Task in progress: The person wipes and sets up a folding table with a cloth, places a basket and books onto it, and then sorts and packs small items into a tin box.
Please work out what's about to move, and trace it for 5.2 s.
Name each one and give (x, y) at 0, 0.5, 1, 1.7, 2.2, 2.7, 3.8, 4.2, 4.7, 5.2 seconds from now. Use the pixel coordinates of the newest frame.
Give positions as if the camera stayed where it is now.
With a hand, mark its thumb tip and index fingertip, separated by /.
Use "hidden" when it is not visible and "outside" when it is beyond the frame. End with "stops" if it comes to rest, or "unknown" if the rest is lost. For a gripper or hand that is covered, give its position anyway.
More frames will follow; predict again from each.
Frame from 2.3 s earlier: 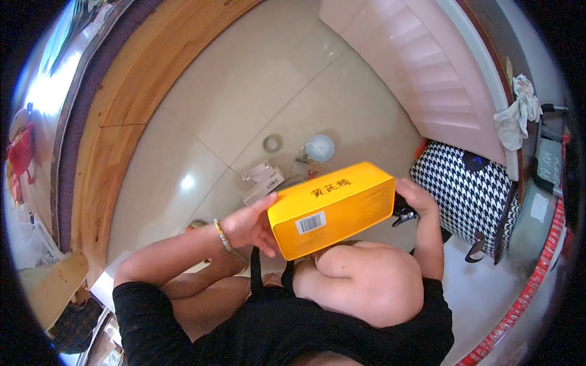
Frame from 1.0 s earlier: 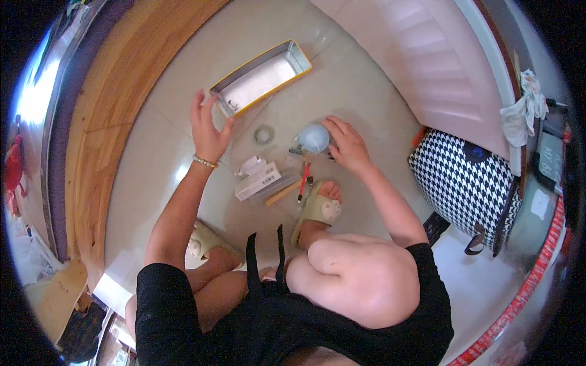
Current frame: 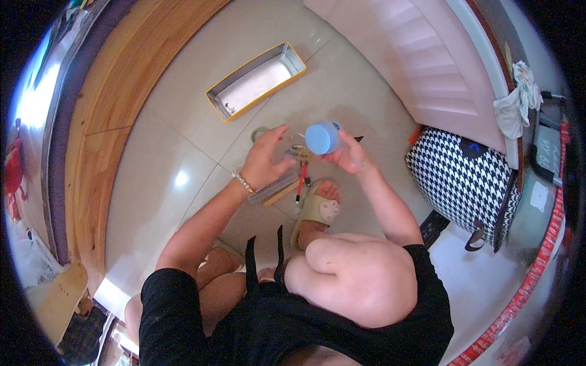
small jar with blue lid: (323, 138) (229, 142) (214, 149) stops
white and blue medicine box: (273, 188) (273, 188) (255, 178) (270, 151) (197, 103) (203, 105) (189, 125) (192, 125) (193, 131) (230, 101)
translucent plastic case: (277, 190) (277, 190) (277, 190) (277, 190) (273, 187) (281, 162) (265, 87) (274, 78) stops
left hand: (292, 161)/(287, 131) (231, 159)/(233, 127) (216, 160)/(217, 135) (245, 136)/(251, 131) (178, 121)/(184, 104) (179, 118)/(187, 104) (166, 137)/(174, 124) (168, 135)/(176, 124) (171, 145)/(179, 132) (208, 114)/(211, 102)
right hand: (340, 130)/(322, 130) (306, 156)/(307, 141) (278, 176)/(272, 165) (299, 148)/(289, 147) (292, 184)/(286, 169) (305, 166)/(292, 157) (277, 78)/(269, 74) (243, 107)/(239, 107) (238, 111)/(237, 111) (313, 60)/(316, 60)

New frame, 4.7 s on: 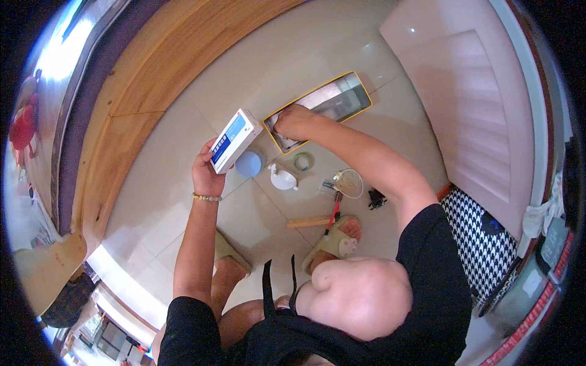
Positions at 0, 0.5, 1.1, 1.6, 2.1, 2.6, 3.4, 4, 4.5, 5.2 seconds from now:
white and blue medicine box: (234, 141) (282, 121) (325, 91) (328, 85) stops
left hand: (208, 153)/(218, 138) (259, 134)/(264, 120) (311, 109)/(321, 98) (301, 118)/(303, 104) (354, 192)/(365, 181) (88, 208)/(95, 221) (176, 345)/(182, 346) (169, 352)/(174, 356) (135, 278)/(134, 278) (305, 123)/(302, 115)
right hand: (286, 130)/(285, 129) (395, 125)/(397, 124) (391, 165)/(392, 166) (390, 168)/(390, 169) (361, 185)/(350, 186) (302, 267)/(253, 227) (174, 213)/(176, 211) (218, 177)/(227, 170) (314, 72)/(321, 64) (353, 185)/(352, 176)

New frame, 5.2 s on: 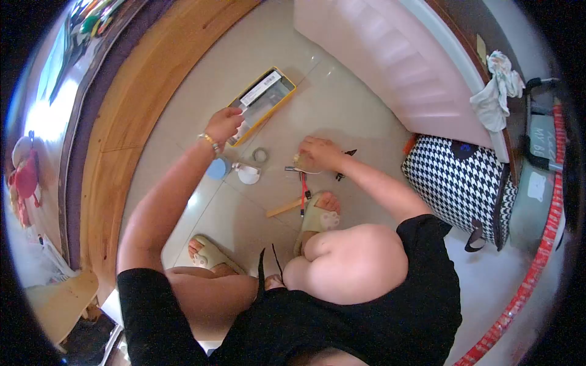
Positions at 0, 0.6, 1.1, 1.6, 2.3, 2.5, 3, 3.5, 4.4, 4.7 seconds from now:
greenish tape roll: (260, 156) (260, 156) (260, 156) (261, 156) (278, 124) (263, 104) (271, 96) stops
bunch of rubber bands: (304, 160) (308, 147) (231, 123) stops
small silver metal tool: (290, 168) (290, 168) (290, 168) (287, 135) (282, 82) (278, 83) (286, 81) hidden hidden hidden
short white USB cable: (313, 172) (313, 172) (313, 172) (313, 172) (313, 172) (313, 172) (313, 172) (303, 172) (277, 173) (289, 157)
red cable with black plugs: (304, 192) (304, 192) (304, 192) (304, 192) (304, 192) (304, 192) (304, 192) (304, 192) (253, 129) (251, 132)
left hand: (243, 117)/(242, 113) (240, 112)/(242, 107) (212, 135)/(214, 130) (253, 157)/(253, 151) (278, 133)/(276, 112) (264, 111)/(259, 93) (268, 103)/(271, 88) (268, 113)/(269, 105) (258, 135)/(262, 128) (257, 136)/(260, 132)
right hand: (307, 159)/(304, 152) (305, 148)/(305, 146) (235, 119)/(229, 113) (290, 171)/(285, 164) (282, 84)/(282, 75) (282, 83)/(280, 77) (291, 79)/(288, 75) (304, 167)/(298, 163) (267, 150)/(259, 144) (270, 149)/(259, 139)

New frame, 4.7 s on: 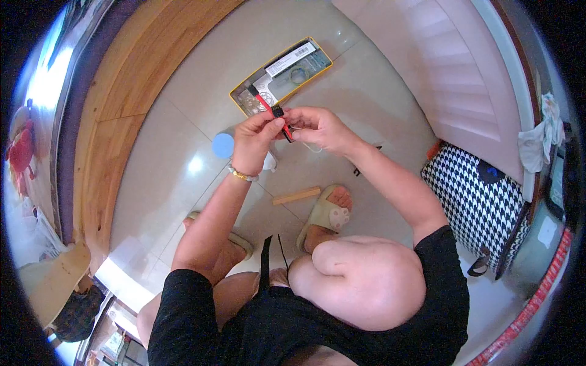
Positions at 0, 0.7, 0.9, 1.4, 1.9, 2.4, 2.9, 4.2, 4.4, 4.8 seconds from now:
short white USB cable: (313, 148) (319, 139) (317, 135) (310, 133) (298, 126) (268, 107) (266, 98) stops
red cable with black plugs: (272, 112) (263, 115) (263, 114) (270, 111) (265, 98) (239, 73) (252, 89) (246, 98) stops
flat wooden sticks: (297, 195) (297, 195) (297, 195) (297, 195) (297, 195) (297, 195) (297, 195) (297, 147) (303, 101) (283, 98)
left hand: (280, 119)/(284, 114) (267, 116)/(273, 116) (267, 115)/(274, 115) (274, 113)/(279, 110) (271, 104)/(275, 97) (249, 84)/(253, 80) (250, 90)/(259, 83) (273, 145)/(274, 138) (239, 107)/(240, 99) (250, 128)/(257, 117)
right hand: (293, 136)/(282, 122) (319, 107)/(311, 95) (323, 97)/(316, 86) (315, 97)/(311, 84) (301, 95)/(296, 80) (275, 87)/(274, 82) (274, 107)/(272, 102) (319, 144)/(310, 140) (331, 108)/(322, 102) (286, 111)/(283, 95)

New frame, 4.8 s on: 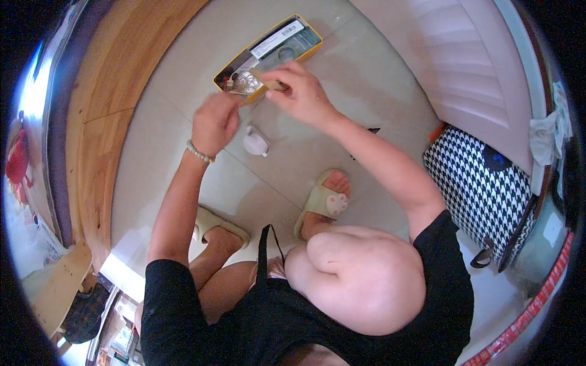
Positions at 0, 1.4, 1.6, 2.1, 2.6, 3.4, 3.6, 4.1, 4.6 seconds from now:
small jar with blue lid: (214, 132) (214, 132) (214, 132) (214, 132) (214, 132) (260, 122) (259, 71) (292, 43) (367, 47)
flat wooden sticks: (268, 81) (237, 84) (225, 78) (226, 84) (218, 95) stops
white plastic holder: (255, 141) (272, 74) (254, 74) (238, 77) (238, 84) (244, 82) stops
left hand: (235, 114)/(241, 102) (226, 91)/(230, 78) (221, 80)/(222, 71) (222, 88)/(221, 79) (201, 107)/(197, 99) (258, 141)/(261, 99) (258, 85)/(265, 54) (286, 59)/(299, 28) (236, 51)/(229, 24)
right hand: (271, 94)/(267, 77) (277, 53)/(278, 60) (252, 56)/(261, 60) (239, 86)/(235, 76) (256, 74)/(251, 69) (283, 64)/(287, 62) (295, 51)/(293, 48) (352, 66)/(349, 62) (365, 152)/(354, 135)

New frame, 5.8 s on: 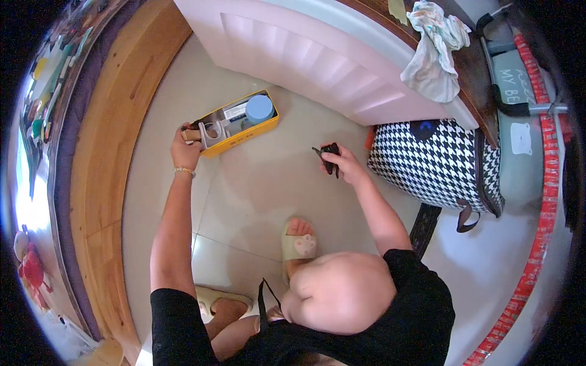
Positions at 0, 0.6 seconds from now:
black hair claw clip: (329, 158) (511, 142)
left hand: (194, 142)/(188, 123) (161, 179)/(159, 166)
right hand: (325, 155)/(324, 152) (495, 130)/(516, 123)

